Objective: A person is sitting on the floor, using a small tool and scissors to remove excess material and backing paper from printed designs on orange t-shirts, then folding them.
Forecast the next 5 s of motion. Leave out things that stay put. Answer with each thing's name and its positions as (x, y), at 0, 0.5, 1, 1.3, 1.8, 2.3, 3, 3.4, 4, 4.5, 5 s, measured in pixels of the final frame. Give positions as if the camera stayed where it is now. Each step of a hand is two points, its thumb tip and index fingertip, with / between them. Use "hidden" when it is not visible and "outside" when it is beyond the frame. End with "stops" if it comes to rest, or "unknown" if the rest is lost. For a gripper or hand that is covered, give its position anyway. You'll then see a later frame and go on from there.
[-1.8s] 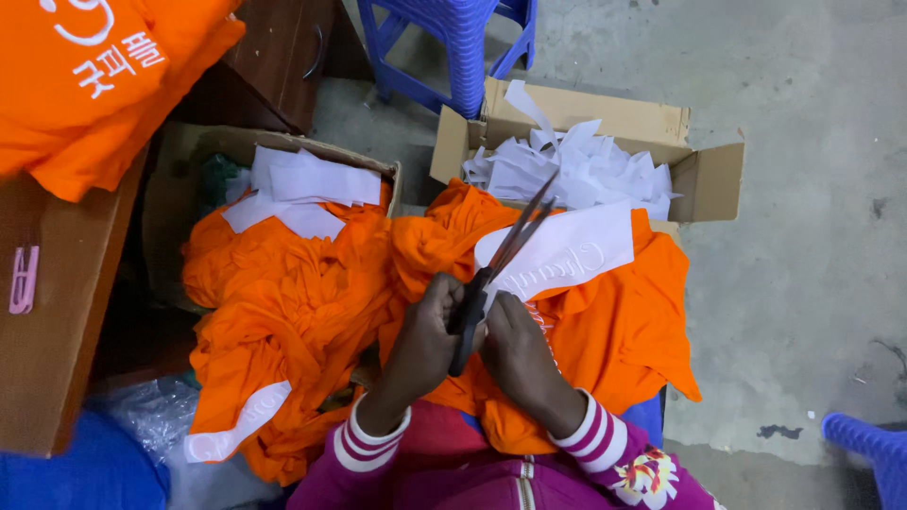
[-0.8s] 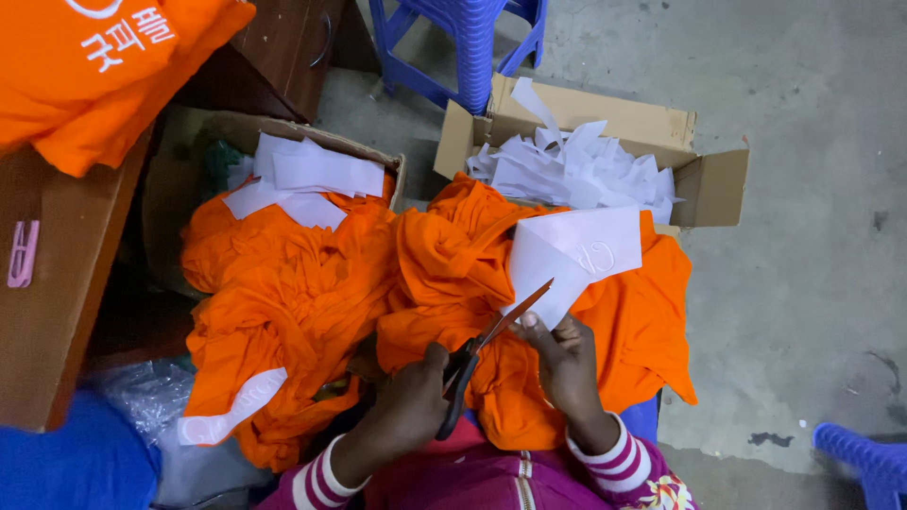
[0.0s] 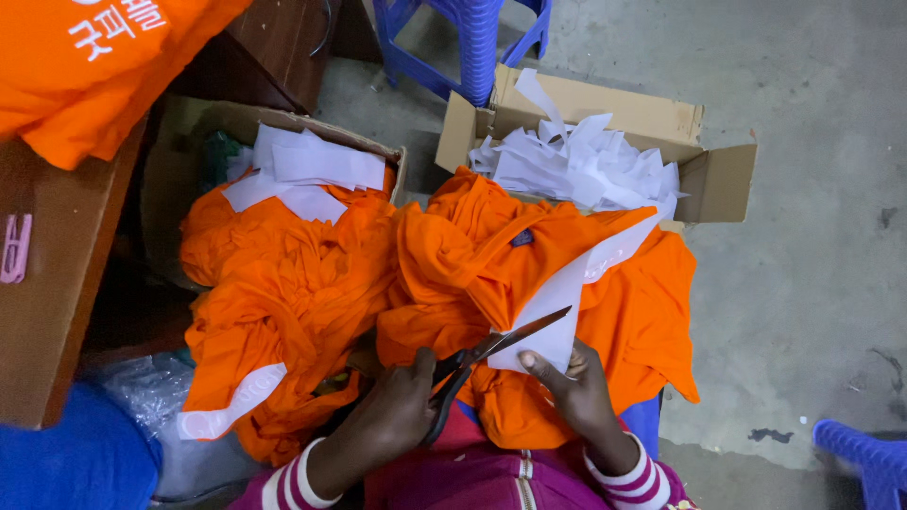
black-handled scissors: (485, 350) (487, 359) (505, 366) (513, 363) (526, 358) (536, 348) (555, 350) (547, 348) (511, 359) (513, 327) (561, 256)
orange t-shirt: (496, 269) (501, 270) (507, 274) (508, 278) (510, 279) (516, 272) (512, 273) (513, 273) (499, 271) (497, 264) (467, 243)
L-shaped white backing strip: (560, 297) (579, 305) (595, 319) (599, 326) (605, 332) (606, 334) (590, 348) (572, 371) (557, 357) (526, 347) (517, 350)
left hand: (444, 404)/(432, 387) (452, 411)/(440, 390) (472, 427)/(458, 405) (487, 422)/(471, 396) (492, 413)/(481, 394) (484, 397)/(483, 355) (516, 406)/(508, 371) (516, 373)/(485, 352) (471, 417)/(453, 394) (476, 381)/(457, 372) (516, 283)/(501, 265)
right hand: (525, 362)/(556, 383) (542, 365)/(551, 385) (537, 387)/(534, 388) (532, 399)/(525, 399) (525, 415)/(519, 412) (583, 370)/(591, 334) (565, 369)/(570, 394) (622, 383)/(614, 346) (546, 382)/(540, 380) (529, 377)/(528, 360) (556, 358)/(548, 357)

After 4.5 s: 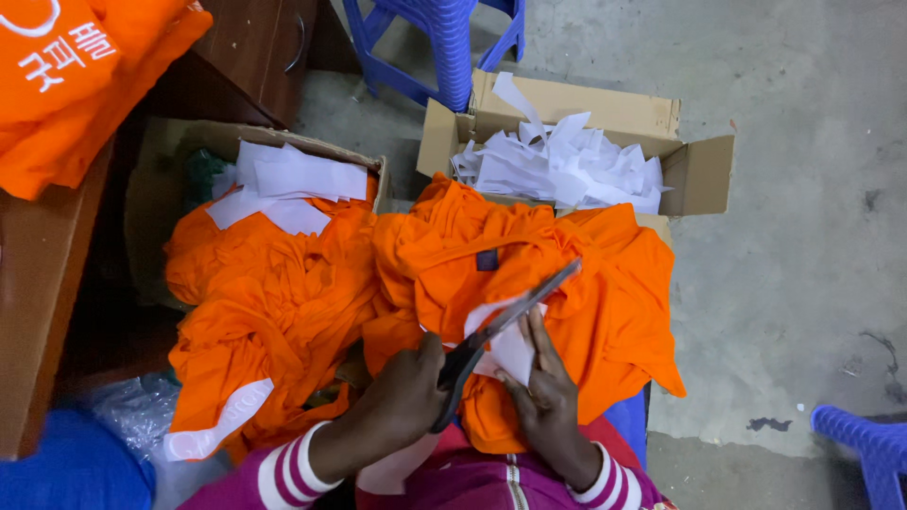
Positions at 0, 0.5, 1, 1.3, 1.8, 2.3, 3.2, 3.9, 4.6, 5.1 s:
black-handled scissors: (489, 331) (534, 258) (201, 125) (216, 372) (170, 333) (403, 281) (497, 322) (517, 219) (507, 237) (448, 259)
orange t-shirt: (475, 269) (446, 250) (303, 178) (283, 319) stops
orange t-shirt: (588, 347) (588, 347) (588, 347) (588, 347) (588, 347) (588, 347) (533, 308) (580, 322) (563, 301) (555, 266)
L-shaped white backing strip: (503, 351) (497, 355) (498, 324) (499, 309) (560, 211) (541, 145) hidden hidden hidden hidden
left hand: (455, 389)/(435, 381) (492, 287)/(475, 270) (190, 199)/(150, 189) (199, 423)/(172, 427) (182, 399)/(147, 398) (405, 329)/(384, 321) (509, 381)/(491, 358) (525, 280)/(523, 265) (527, 321)/(496, 285) (500, 327)/(470, 305)
right hand: (506, 381)/(505, 364) (535, 360)/(528, 360) (557, 322)/(554, 340) (559, 303)/(557, 320) (617, 214)/(619, 220) (578, 160)/(590, 161) (579, 342)/(562, 329) (543, 397)/(532, 347) (543, 293)/(520, 297) (610, 261)/(587, 241)

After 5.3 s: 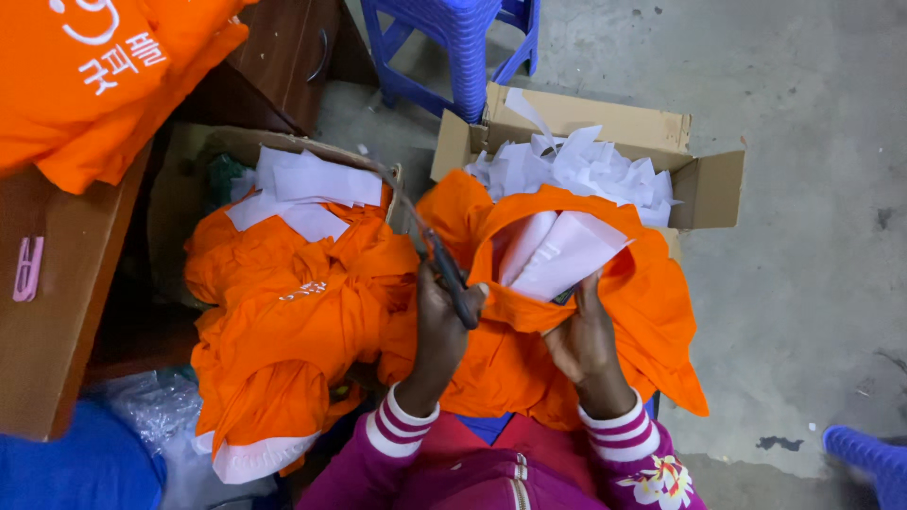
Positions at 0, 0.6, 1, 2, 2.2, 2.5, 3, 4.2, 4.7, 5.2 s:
black-handled scissors: (432, 244) (438, 240) (458, 223) (316, 239) (260, 256) (317, 222) (374, 287) (342, 304) (434, 282) (504, 364)
orange t-shirt: (567, 290) (568, 291) (573, 296) (551, 294) (542, 290) (540, 293) (542, 303) (528, 289) (546, 301) (553, 294)
rectangular white backing sheet: (574, 248) (561, 263) (545, 282) (475, 252) (441, 263) (466, 243) (460, 288) (502, 327) (485, 245) (493, 258)
left hand: (488, 295)/(457, 281) (486, 300)/(459, 286) (447, 264)/(431, 251) (404, 305)/(386, 276) (364, 317)/(344, 307) (385, 292)/(358, 272) (413, 347)/(380, 340) (404, 357)/(372, 314) (433, 330)/(412, 318) (457, 369)/(459, 352)
right hand: (604, 269)/(555, 253) (558, 291)/(527, 277) (591, 320)/(557, 295) (552, 287)/(550, 252) (547, 286)/(540, 324) (566, 288)/(563, 301) (541, 242)/(551, 226) (578, 317)/(579, 245) (553, 196)/(547, 174) (506, 287)/(502, 291)

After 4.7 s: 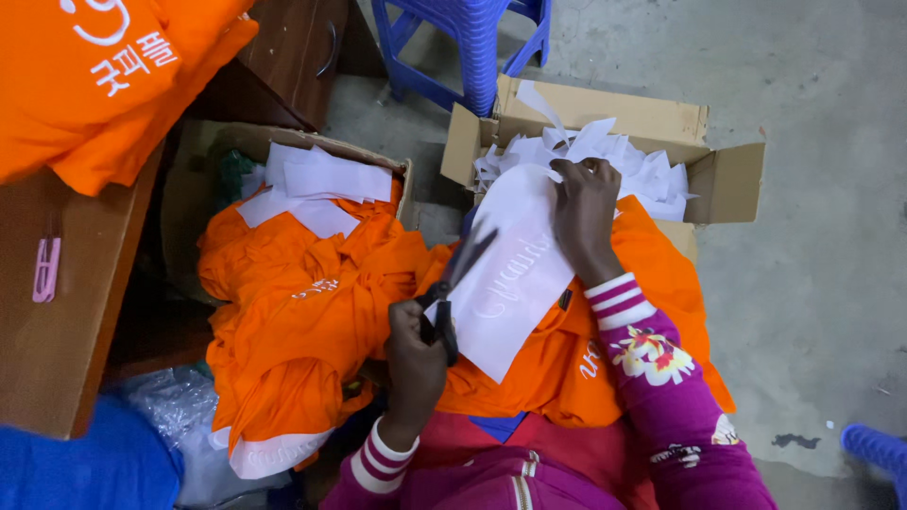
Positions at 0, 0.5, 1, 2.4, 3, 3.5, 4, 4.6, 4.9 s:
black-handled scissors: (445, 286) (518, 368) (534, 394) (475, 396) (475, 386) (498, 378) (527, 344) (549, 311) (548, 295)
rectangular white backing sheet: (496, 248) (502, 261) (542, 259) (573, 258) (577, 270) (594, 273) (606, 274) (618, 270) (613, 264)
left hand: (446, 335)/(424, 323) (470, 374)/(472, 357) (492, 399)/(493, 383) (461, 452)/(447, 447) (456, 465)/(445, 444) (480, 451)/(472, 438) (510, 416)/(506, 422) (539, 384)/(514, 371) (537, 376)/(514, 366)
right hand: (564, 196)/(558, 175) (518, 290)/(514, 294) (523, 320)/(546, 333) (548, 325)/(529, 339) (530, 348)/(527, 343) (528, 366)/(534, 386) (542, 371)/(552, 392) (565, 374)/(566, 375) (562, 376)/(565, 372)

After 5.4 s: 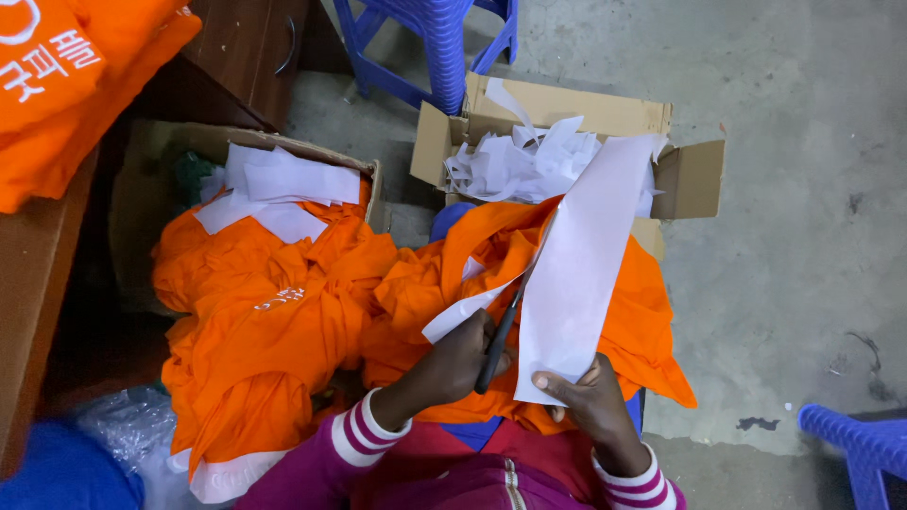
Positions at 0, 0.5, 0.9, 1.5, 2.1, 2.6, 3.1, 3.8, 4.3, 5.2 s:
black-handled scissors: (523, 286) (530, 287) (529, 270) (491, 193) (321, 159) (360, 173) (527, 131) (413, 296) (419, 258) (457, 398)
orange t-shirt: (534, 293) (536, 295) (535, 295) (540, 302) (513, 292) (514, 285) (532, 294) (511, 303) (541, 306) (525, 299)
rectangular white backing sheet: (581, 268) (583, 273) (574, 283) (545, 302) (403, 205) (286, 167) (293, 178) stops
left hand: (512, 366)/(483, 368) (517, 370)/(492, 370) (527, 336)/(515, 332) (520, 251)/(510, 257) (365, 194)/(341, 198) (377, 184)/(360, 185) (514, 193)/(509, 156) (459, 361)/(431, 329) (443, 320)/(414, 282) (433, 457)/(445, 425)
right hand: (536, 383)/(543, 379) (536, 388)/(541, 385) (534, 394)/(538, 394) (524, 397)/(537, 406) (522, 342)/(513, 336) (467, 334)/(444, 363) (497, 358)/(497, 381) (594, 207)/(606, 227) (447, 343)/(455, 312) (547, 328)/(527, 318)

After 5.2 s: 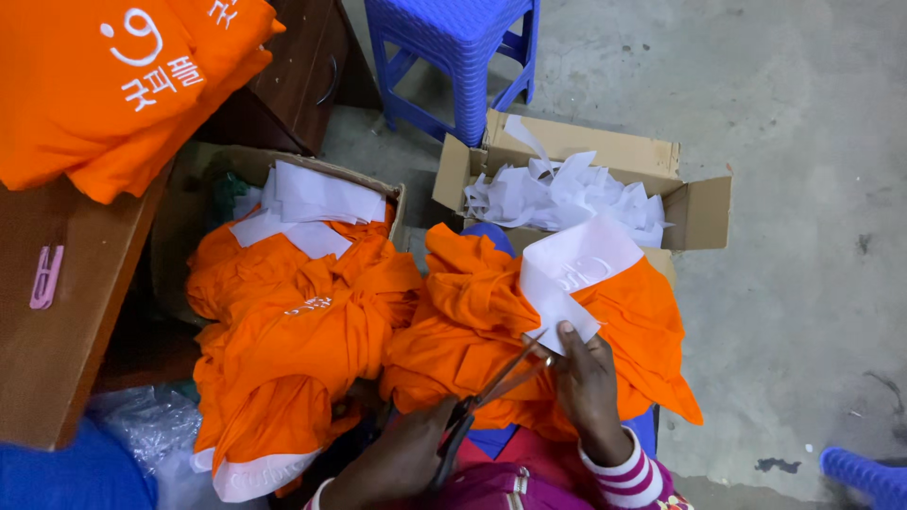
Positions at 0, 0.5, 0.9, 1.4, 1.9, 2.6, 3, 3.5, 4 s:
black-handled scissors: (478, 399) (483, 399) (491, 373) (487, 380) (485, 386) (491, 379) (499, 387) (510, 384) (524, 372)
left hand: (454, 455)/(465, 425) (454, 453)/(468, 420) (463, 432)/(471, 381) (445, 437)/(455, 386) (456, 456)/(460, 435) (454, 439)/(460, 414) (468, 444)/(475, 423) (483, 438)/(509, 383) (494, 419)/(507, 389)
right hand: (567, 331)/(547, 322) (579, 335)/(560, 322) (544, 355)/(535, 361) (527, 381)/(517, 381) (500, 397)/(493, 389) (552, 365)/(553, 368) (544, 391)/(557, 403) (540, 410)/(540, 418) (523, 420)/(535, 437)

